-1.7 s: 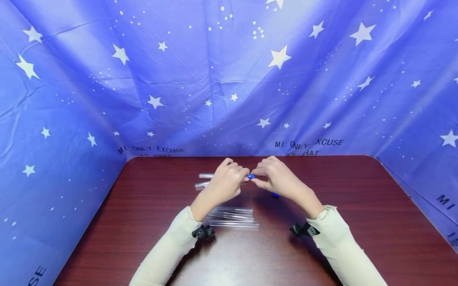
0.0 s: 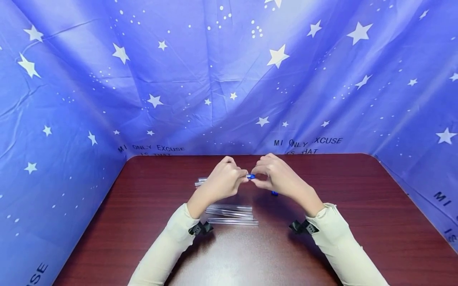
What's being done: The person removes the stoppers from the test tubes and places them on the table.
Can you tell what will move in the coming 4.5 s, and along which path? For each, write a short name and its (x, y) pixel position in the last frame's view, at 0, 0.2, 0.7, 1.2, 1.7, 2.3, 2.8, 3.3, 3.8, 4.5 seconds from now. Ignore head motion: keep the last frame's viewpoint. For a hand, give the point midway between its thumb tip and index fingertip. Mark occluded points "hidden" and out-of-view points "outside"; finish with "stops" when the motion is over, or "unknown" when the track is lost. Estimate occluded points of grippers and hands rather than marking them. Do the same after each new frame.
clear test tube: (224, 179) (225, 178) (228, 176) (226, 174) (224, 175) (220, 172) (218, 172) (220, 177) (222, 174) (224, 162)
blue stopper: (251, 176) (252, 177) (255, 180) (252, 179) (251, 177) (247, 172) (245, 170) (246, 174) (250, 174) (250, 170)
left hand: (251, 180) (252, 180) (254, 181) (254, 180) (252, 179) (248, 174) (249, 171) (250, 178) (251, 176) (248, 168)
right hand: (259, 179) (260, 180) (263, 184) (260, 183) (259, 181) (255, 176) (254, 170) (258, 175) stops

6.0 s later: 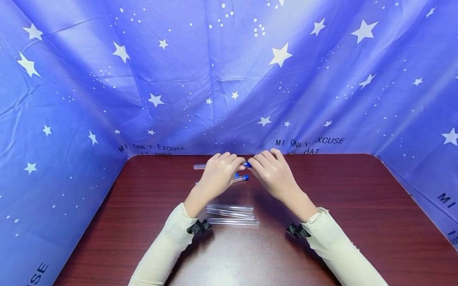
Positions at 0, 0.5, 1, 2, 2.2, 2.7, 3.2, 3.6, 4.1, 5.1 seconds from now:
clear test tube: (220, 166) (221, 168) (222, 167) (229, 181) (228, 183) (227, 193) (229, 197) (230, 200) stops
blue stopper: (248, 164) (248, 165) (249, 165) (257, 181) (262, 183) (271, 194) (274, 196) stops
left hand: (250, 163) (250, 166) (252, 167) (256, 180) (256, 183) (254, 191) (256, 197) stops
right hand: (255, 163) (255, 163) (257, 165) (265, 181) (270, 184) (280, 194) stops

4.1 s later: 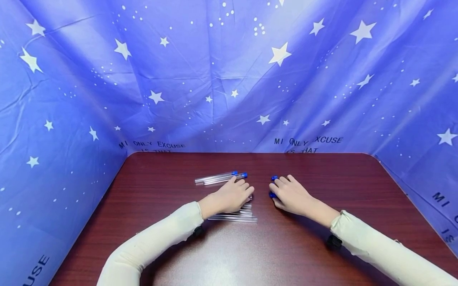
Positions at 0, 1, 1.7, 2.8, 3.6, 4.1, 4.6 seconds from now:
left hand: (257, 196) (255, 196) (256, 198) (240, 176) (239, 182) (239, 186) (242, 181)
right hand: (280, 194) (280, 193) (279, 193) (255, 177) (254, 182) (254, 185) (255, 181)

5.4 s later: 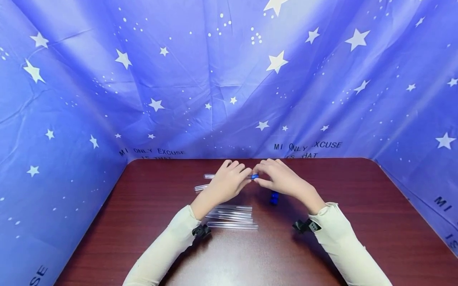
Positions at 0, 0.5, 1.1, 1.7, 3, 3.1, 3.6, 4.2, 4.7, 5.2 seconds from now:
clear test tube: (229, 176) (228, 177) (228, 179) (224, 177) (222, 172) (223, 172) (224, 174) (223, 174) (220, 173) (218, 174)
blue stopper: (255, 176) (254, 180) (253, 183) (249, 178) (249, 173) (249, 174) (251, 178) (249, 177) (247, 176) (244, 174)
left hand: (256, 178) (256, 180) (253, 183) (250, 178) (249, 174) (250, 175) (251, 178) (250, 176) (246, 176) (244, 173)

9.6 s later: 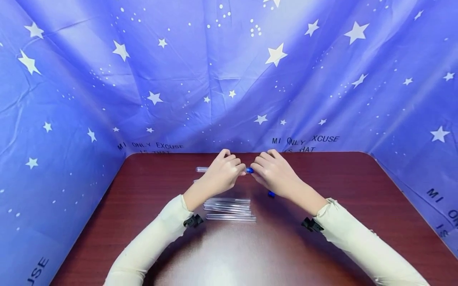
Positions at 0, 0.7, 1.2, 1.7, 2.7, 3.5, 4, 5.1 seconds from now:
clear test tube: (223, 170) (225, 171) (226, 174) (227, 175) (228, 187) (227, 190) (227, 193) (227, 196)
blue stopper: (250, 170) (253, 174) (254, 174) (258, 180) (270, 196) stops
left hand: (248, 172) (253, 175) (254, 176) (255, 178) (255, 188) (253, 192) (252, 193) (250, 197)
right hand: (258, 171) (261, 175) (262, 177) (267, 182) (277, 197) (279, 199) (279, 199) (277, 195)

